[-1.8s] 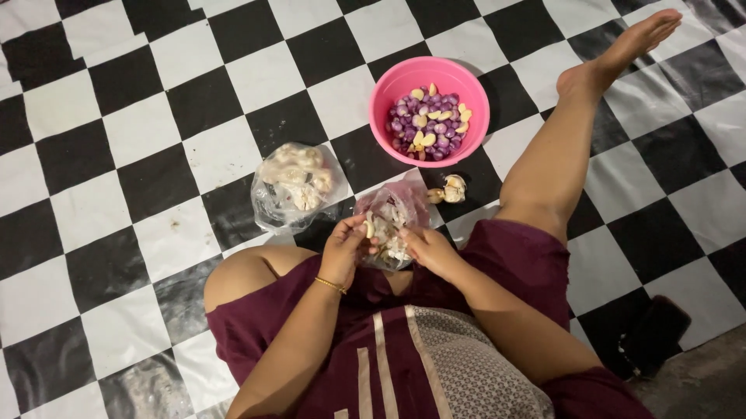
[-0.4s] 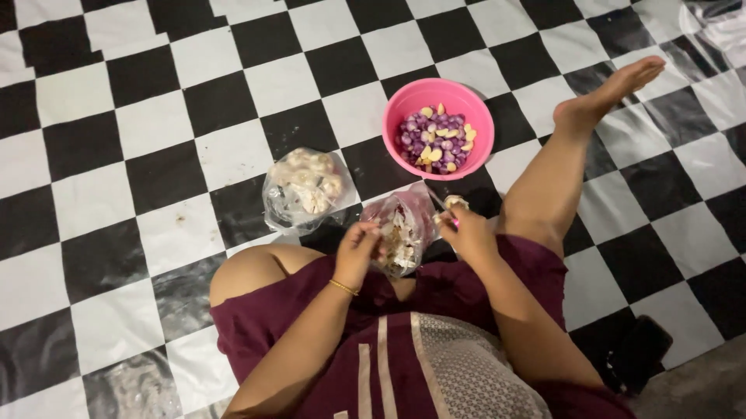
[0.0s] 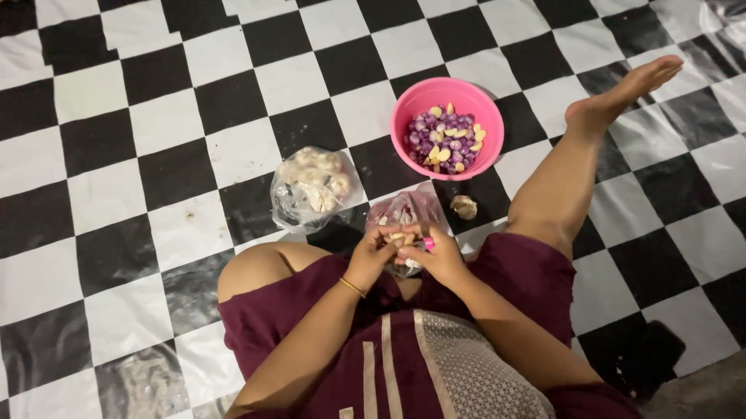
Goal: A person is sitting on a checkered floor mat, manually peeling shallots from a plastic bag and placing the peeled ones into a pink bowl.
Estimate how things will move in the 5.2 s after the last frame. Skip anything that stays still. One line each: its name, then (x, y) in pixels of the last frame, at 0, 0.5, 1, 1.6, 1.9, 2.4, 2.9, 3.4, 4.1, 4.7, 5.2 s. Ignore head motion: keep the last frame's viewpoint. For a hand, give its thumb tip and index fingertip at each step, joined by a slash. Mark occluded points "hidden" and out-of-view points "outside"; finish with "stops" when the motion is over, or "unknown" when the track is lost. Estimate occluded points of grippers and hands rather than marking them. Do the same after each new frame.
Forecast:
small knife with pink handle: (423, 233) (390, 235) (390, 235) (385, 233) (384, 233) (392, 230) (406, 239) (433, 210) (420, 226) (428, 224) (414, 243)
garlic clove: (397, 239) (391, 229) (387, 233) (384, 241) (384, 241) (390, 240) (389, 230) (383, 230) (396, 241) (408, 237) (395, 248)
left hand: (400, 242)/(398, 228) (387, 241)/(382, 233) (393, 243)/(386, 237) (395, 247)/(383, 241) (393, 245)/(384, 240) (397, 246)/(391, 236) (389, 236)/(385, 223) (387, 237)/(385, 223) (400, 253)/(394, 239) (385, 241)/(388, 238) (389, 239)/(387, 235)
right hand: (394, 254)/(400, 233) (405, 246)/(400, 230) (404, 247)/(397, 229) (397, 245)/(396, 232) (393, 243)/(393, 233) (402, 233)/(398, 233) (406, 232)/(402, 235) (436, 214)/(429, 219) (401, 249)/(406, 238) (411, 233)/(410, 227) (394, 254)/(397, 237)

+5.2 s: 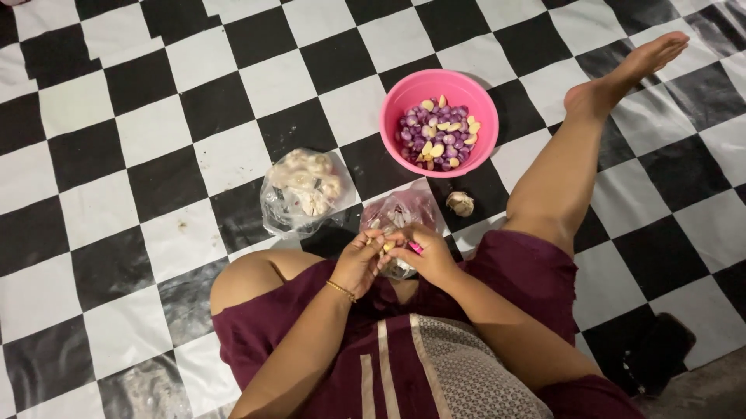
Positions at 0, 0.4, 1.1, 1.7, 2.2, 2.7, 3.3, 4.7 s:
small knife with pink handle: (407, 240) (379, 239) (405, 215) (398, 226) (387, 239) (399, 227) (407, 222) (441, 222)
garlic clove: (388, 246) (383, 244) (392, 249) (382, 240) (379, 243) (385, 237) (376, 233) (373, 234)
right hand: (387, 253)/(389, 235) (396, 250)/(389, 232) (412, 226)/(405, 215) (407, 234)/(398, 225) (399, 248)/(390, 234) (401, 235)/(395, 228) (415, 229)/(409, 225) (443, 204)/(424, 210)

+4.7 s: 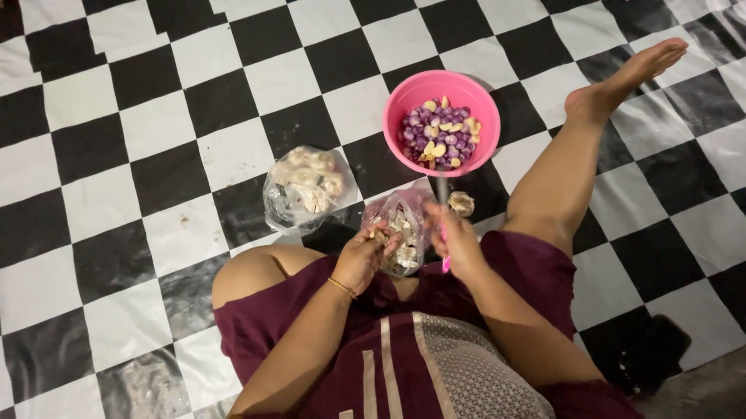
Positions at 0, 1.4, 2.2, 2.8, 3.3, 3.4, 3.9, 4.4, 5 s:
small knife with pink handle: (444, 221) (389, 231) (422, 210) (387, 234) (403, 222) (409, 217) (404, 221) (387, 235) (397, 226)
left hand: (382, 237)/(385, 222) (380, 234)/(378, 235) (369, 230)/(370, 218) (393, 245)/(387, 237) (376, 231)/(373, 222) (374, 231)/(370, 222) (373, 232)/(370, 224) (386, 239)/(377, 223) (387, 241)/(381, 232)
right hand: (446, 203)/(427, 209) (394, 240)/(389, 230) (428, 220)/(422, 209) (398, 246)/(389, 229) (412, 229)/(405, 221) (417, 227)/(410, 219) (412, 231)/(404, 222) (402, 246)/(394, 230) (402, 238)/(395, 224)

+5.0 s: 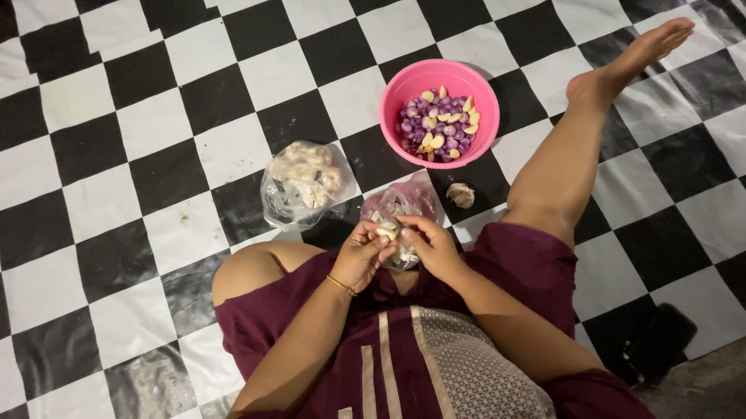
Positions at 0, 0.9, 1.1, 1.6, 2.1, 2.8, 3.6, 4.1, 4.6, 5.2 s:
small knife with pink handle: (395, 221) (395, 224) (395, 223) (393, 226) (398, 221) (413, 228) (425, 208) (445, 186) (405, 219) (447, 193)
clear plastic bag of peels: (400, 213) (400, 213) (400, 213) (400, 213) (400, 213) (400, 213) (389, 224) (383, 228) (389, 218) (382, 216)
left hand: (385, 237)/(379, 228) (382, 234)/(380, 222) (386, 237)/(383, 222) (375, 226)/(371, 220) (377, 230)/(383, 224) (384, 236)/(381, 228) (366, 232)/(358, 229) (352, 218)/(348, 213) (355, 220)/(346, 201) (358, 217)/(350, 200)
right hand: (400, 233)/(393, 219) (402, 238)/(394, 218) (405, 232)/(395, 220) (398, 239)/(395, 227) (405, 230)/(394, 217) (390, 245)/(400, 231) (415, 220)/(425, 208) (430, 208)/(438, 196) (395, 227)/(396, 229) (452, 200)/(455, 190)

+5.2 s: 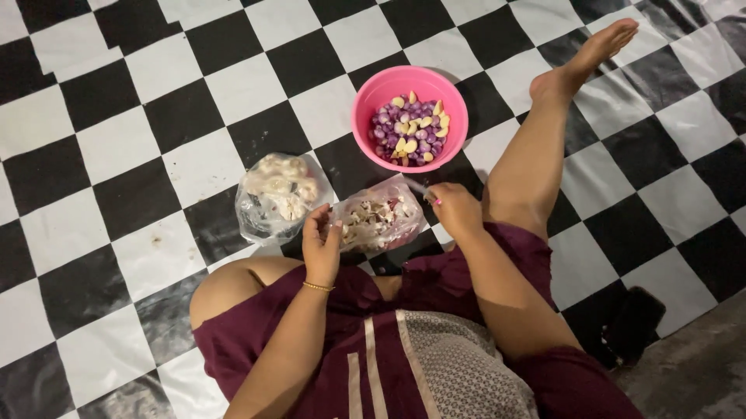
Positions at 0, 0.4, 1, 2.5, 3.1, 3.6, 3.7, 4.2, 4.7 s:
small knife with pink handle: (427, 194) (426, 202) (394, 209) (389, 226) (390, 216) (406, 206) (407, 203) (394, 212) (393, 215)
partial garlic bulb: hidden hidden (379, 214) (372, 232) (353, 244) (341, 245) (311, 233) (256, 221) (250, 221)
garlic clove: hidden hidden hidden hidden (381, 230) (397, 209) (397, 209) (377, 218) (368, 226)
left hand: (341, 223)/(332, 207) (339, 224)/(326, 210) (386, 249)/(372, 214) (374, 246)/(369, 225) (344, 244)/(353, 226) (336, 246)/(339, 228) (311, 234)/(309, 222) (295, 218)/(268, 217) (368, 230)/(367, 220)
right hand: (432, 201)/(434, 192) (435, 218)/(435, 196) (375, 229)/(385, 199) (371, 241)/(378, 227) (385, 217)/(388, 226) (384, 220)/(385, 209) (386, 219)/(389, 208) (377, 231)/(379, 214) (375, 234)/(376, 219)

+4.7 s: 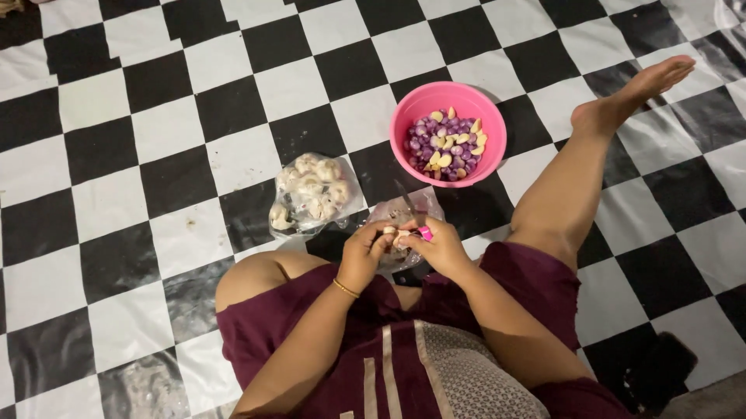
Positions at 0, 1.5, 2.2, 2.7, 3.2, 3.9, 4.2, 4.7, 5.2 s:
small knife with pink handle: (420, 226) (404, 228) (380, 234) (396, 225) (397, 213) (403, 227) (384, 236) (381, 231) (408, 250)
garlic clove: (394, 234) (381, 235) (377, 242) (388, 237) stops
left hand: (394, 238)/(393, 228) (383, 235)/(381, 229) (385, 237)/(376, 238) (388, 238)/(385, 230) (396, 243)/(392, 227) (387, 235)/(383, 218) (386, 236)/(383, 229) (388, 234)/(380, 231) (381, 233)/(386, 222)
right hand: (400, 242)/(403, 228) (416, 232)/(405, 235) (391, 247)/(388, 235) (406, 231)/(400, 231) (412, 226)/(407, 220) (409, 237)/(404, 229) (394, 245)/(388, 226) (391, 242)/(389, 227) (404, 233)/(395, 229)

